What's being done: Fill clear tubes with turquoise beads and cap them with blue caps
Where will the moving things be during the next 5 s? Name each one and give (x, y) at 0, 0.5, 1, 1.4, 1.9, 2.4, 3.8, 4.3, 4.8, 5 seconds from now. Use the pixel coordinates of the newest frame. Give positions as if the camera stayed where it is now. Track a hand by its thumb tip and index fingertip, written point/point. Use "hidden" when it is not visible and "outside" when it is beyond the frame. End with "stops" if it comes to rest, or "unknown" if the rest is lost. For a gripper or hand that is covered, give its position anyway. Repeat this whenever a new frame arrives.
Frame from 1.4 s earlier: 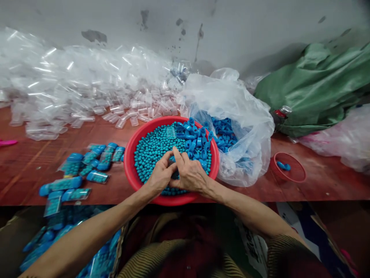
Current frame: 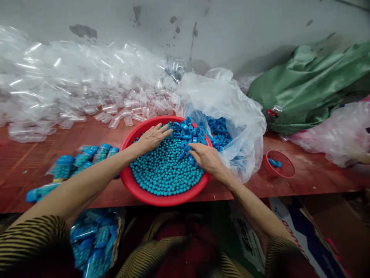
clear plastic tube: (167, 132) (161, 156) (173, 160) (170, 161) (170, 161) (169, 161) (170, 164) (168, 164) (170, 162) (171, 165)
blue cap: hidden hidden (191, 142) (183, 150) (178, 150) (173, 155) (171, 157) (169, 157) (172, 156) (172, 159)
left hand: (158, 137)/(172, 131) (161, 157)/(160, 156) (181, 161)/(179, 164) (173, 157)/(174, 155) (175, 158)/(174, 158) (174, 158)/(172, 158) (174, 162)/(173, 149) (172, 159)/(171, 153) (175, 161)/(172, 146) (177, 164)/(177, 152)
right hand: (190, 152)/(186, 145) (180, 150)/(186, 146) (186, 141)/(188, 140) (183, 150)/(185, 148) (179, 152)/(179, 149) (176, 155)/(169, 151) (177, 160)/(172, 164) (175, 161)/(171, 161) (169, 167)/(168, 147) (164, 180)/(170, 145)

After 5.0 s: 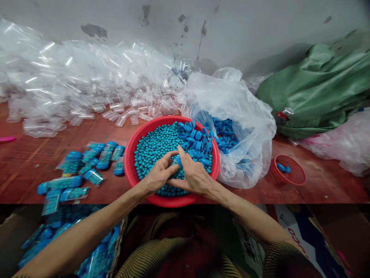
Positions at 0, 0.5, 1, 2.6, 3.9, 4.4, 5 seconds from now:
clear plastic tube: (175, 166) (175, 175) (130, 159) hidden hidden hidden hidden
blue cap: (177, 160) (173, 164) (132, 151) hidden hidden hidden hidden
left hand: (182, 165)/(181, 153) (180, 165)/(178, 163) (132, 155)/(132, 146) (147, 160)/(149, 146) (117, 105)/(112, 104) unknown
right hand: (167, 181)/(175, 145) (167, 182)/(171, 151) (184, 160)/(185, 145) (179, 184)/(173, 191) (169, 98)/(174, 107) (163, 99)/(168, 104) (155, 93)/(156, 95)

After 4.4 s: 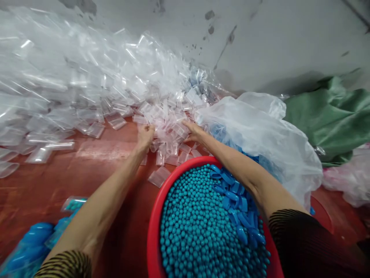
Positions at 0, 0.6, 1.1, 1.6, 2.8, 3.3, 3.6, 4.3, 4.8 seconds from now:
handful of empty clear tubes: (169, 131) (188, 143) (202, 208) (224, 274) stops
small bunch of empty clear tubes: hidden hidden (165, 170) (167, 163) (212, 213) (206, 207) (206, 207) (227, 218) (227, 218)
clear plastic tube: hidden hidden hidden hidden hidden hidden hidden (225, 239) (208, 251)
right hand: (182, 121)/(184, 124) (192, 129)/(189, 130) (200, 167)/(194, 169) (175, 153)/(173, 153) (222, 204)/(222, 209) (215, 236)/(208, 215) (219, 221)/(205, 209) (244, 256)/(239, 255) (264, 251)/(258, 248)

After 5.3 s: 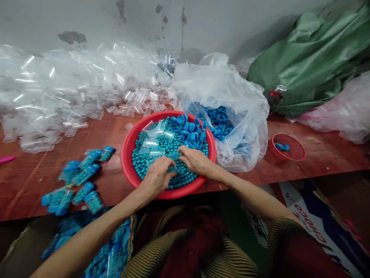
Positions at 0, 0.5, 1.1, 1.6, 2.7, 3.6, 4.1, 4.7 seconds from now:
clear plastic tube: (170, 167) (171, 163) (171, 160) (169, 158) (171, 162) stops
blue cap: hidden hidden hidden (182, 142) (172, 155) (173, 152) (167, 153) (171, 153)
left hand: (173, 174)/(175, 170) (165, 168)/(164, 169) (182, 159)/(177, 154) (177, 155)/(171, 156) (175, 158)/(174, 149) (174, 159)/(174, 145) (172, 156)/(169, 151) (172, 157)/(170, 150)
right hand: (179, 159)/(176, 154) (174, 125)/(169, 119) (183, 147)/(187, 143) (183, 148)/(179, 148) (177, 157)/(174, 161) (166, 177)/(169, 143) (162, 173)/(165, 149) (166, 176)/(165, 149)

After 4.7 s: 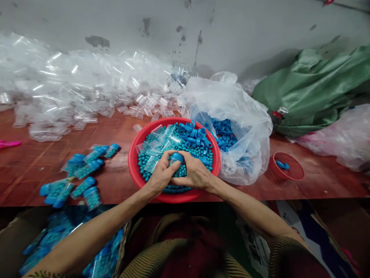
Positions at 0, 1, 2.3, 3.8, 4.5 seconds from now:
clear plastic tube: (176, 167) (110, 167) stops
blue cap: (177, 158) (110, 161) stops
clear plastic tube: hidden hidden (175, 163) (177, 156) (170, 170)
left hand: (181, 161)/(178, 153) (139, 164)/(141, 157) (179, 165)/(176, 167) (181, 159)/(178, 154) (173, 174)/(170, 174)
right hand: (171, 179)/(173, 152) (188, 157)/(183, 152) (190, 161)/(193, 157) (193, 154)/(190, 147) (194, 154)/(191, 149)

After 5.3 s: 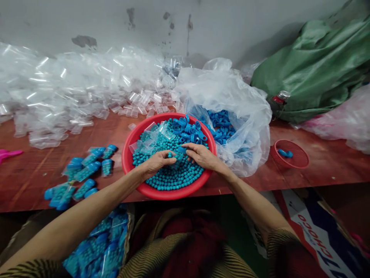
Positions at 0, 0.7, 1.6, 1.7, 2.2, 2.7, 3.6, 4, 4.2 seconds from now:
clear plastic tube: (175, 157) (179, 159) (176, 161) (174, 162) (174, 160) (173, 161) (173, 162) (171, 163) (169, 161)
blue cap: hidden (187, 143) (177, 153) (175, 154) (176, 153) (172, 152) (173, 152) (169, 154) (167, 151)
left hand: (180, 160)/(177, 159) (189, 157)/(184, 157) (181, 157)/(180, 148) (180, 155)/(179, 149) (181, 158)/(180, 147) (179, 155)/(178, 146) (179, 156)/(177, 147) (176, 155)/(174, 151) (173, 153)/(171, 148)
right hand: (187, 151)/(179, 148) (190, 146)/(187, 143) (182, 154)/(181, 158) (180, 155)/(178, 158) (182, 151)/(181, 138) (169, 173)/(171, 144) (171, 174)/(172, 149) (167, 173)/(170, 152) (165, 171)/(167, 146)

